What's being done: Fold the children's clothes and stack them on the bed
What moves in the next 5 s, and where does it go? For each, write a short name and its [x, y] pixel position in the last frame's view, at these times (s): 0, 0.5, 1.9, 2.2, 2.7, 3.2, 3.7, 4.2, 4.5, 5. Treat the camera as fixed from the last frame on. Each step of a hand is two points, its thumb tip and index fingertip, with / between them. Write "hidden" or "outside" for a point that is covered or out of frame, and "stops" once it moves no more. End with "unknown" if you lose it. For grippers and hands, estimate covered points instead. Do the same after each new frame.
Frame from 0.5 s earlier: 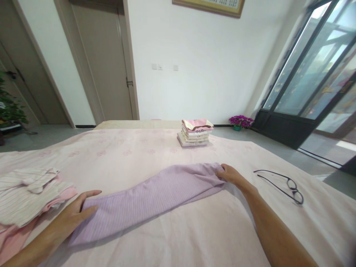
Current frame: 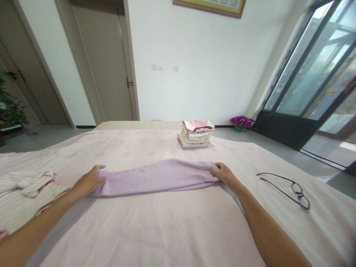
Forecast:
left hand: [103, 174]/[102, 166] [160, 162]/[160, 159] [172, 156]/[168, 159] [175, 158]/[173, 157] [183, 187]/[183, 187] [179, 185]/[178, 187] [176, 188]/[174, 188] [159, 178]/[160, 177] [104, 171]/[104, 171] [98, 177]/[96, 178]

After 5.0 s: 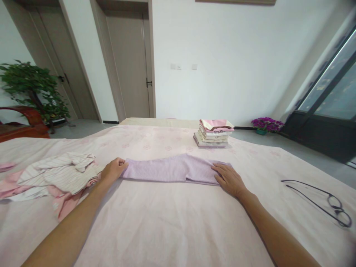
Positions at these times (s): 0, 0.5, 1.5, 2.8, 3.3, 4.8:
lilac ribbed children's pants: [175, 170] [174, 170] [174, 169] [180, 148] [180, 169] [179, 169]
left hand: [127, 163]/[124, 164] [128, 159]/[125, 161] [120, 177]/[132, 173] [128, 140]/[128, 140] [125, 172]/[134, 170] [135, 154]/[134, 154]
right hand: [216, 175]/[211, 167] [216, 175]/[211, 168] [217, 179]/[213, 175] [238, 149]/[231, 144] [242, 179]/[231, 173] [215, 167]/[216, 160]

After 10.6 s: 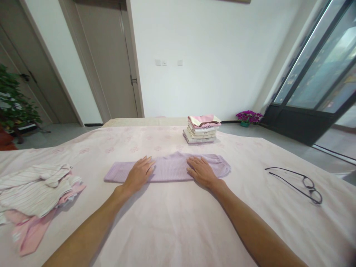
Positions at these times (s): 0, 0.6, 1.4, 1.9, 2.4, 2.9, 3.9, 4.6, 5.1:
lilac ribbed children's pants: [169, 168] [175, 168] [170, 168] [168, 168] [166, 169] [166, 168] [159, 170] [158, 172] [171, 164]
left hand: [154, 169]/[156, 163] [174, 171]/[175, 161] [141, 172]/[145, 162] [116, 168]/[119, 162] [111, 168]/[109, 171] [115, 169]/[109, 174] stops
right hand: [187, 170]/[186, 161] [194, 167]/[192, 158] [210, 161]/[210, 154] [210, 161]/[210, 155] [210, 161]/[210, 155] [210, 160]/[210, 155] [155, 157]/[156, 157] [151, 160]/[151, 156] [146, 170]/[147, 160]

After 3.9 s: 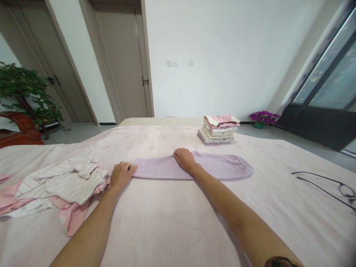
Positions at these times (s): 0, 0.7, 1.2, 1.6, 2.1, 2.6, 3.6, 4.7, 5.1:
lilac ribbed children's pants: [178, 169] [178, 170] [190, 164] [191, 163] [186, 168] [186, 168] [189, 168] [210, 166] [212, 164]
left hand: [136, 165]/[132, 172] [137, 165]/[131, 172] [136, 166]/[131, 173] [149, 164]/[150, 155] [159, 173]/[158, 162] [148, 170]/[147, 161] unknown
right hand: [174, 156]/[175, 156] [172, 158]/[170, 155] [168, 168]/[166, 159] [170, 166]/[169, 156] [200, 167]/[197, 160] [225, 164]/[225, 157] [228, 163]/[222, 157] [212, 157]/[211, 156] [228, 155]/[224, 154]

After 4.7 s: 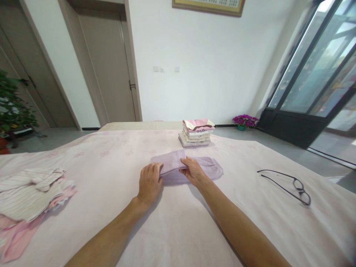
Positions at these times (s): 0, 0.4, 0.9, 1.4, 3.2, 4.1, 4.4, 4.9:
lilac ribbed children's pants: [178, 168] [182, 167] [187, 169] [189, 169] [167, 169] [160, 172] stops
left hand: [159, 178]/[164, 166] [157, 179]/[164, 168] [162, 181]/[172, 173] [166, 182]/[176, 174] [146, 163]/[143, 165] [127, 186]/[129, 180] [125, 186]/[131, 185] [128, 187]/[130, 189]
right hand: [180, 159]/[180, 159] [196, 157]/[194, 156] [210, 166]/[205, 162] [215, 167]/[210, 163] [185, 164]/[190, 163] [185, 166]/[188, 159] stops

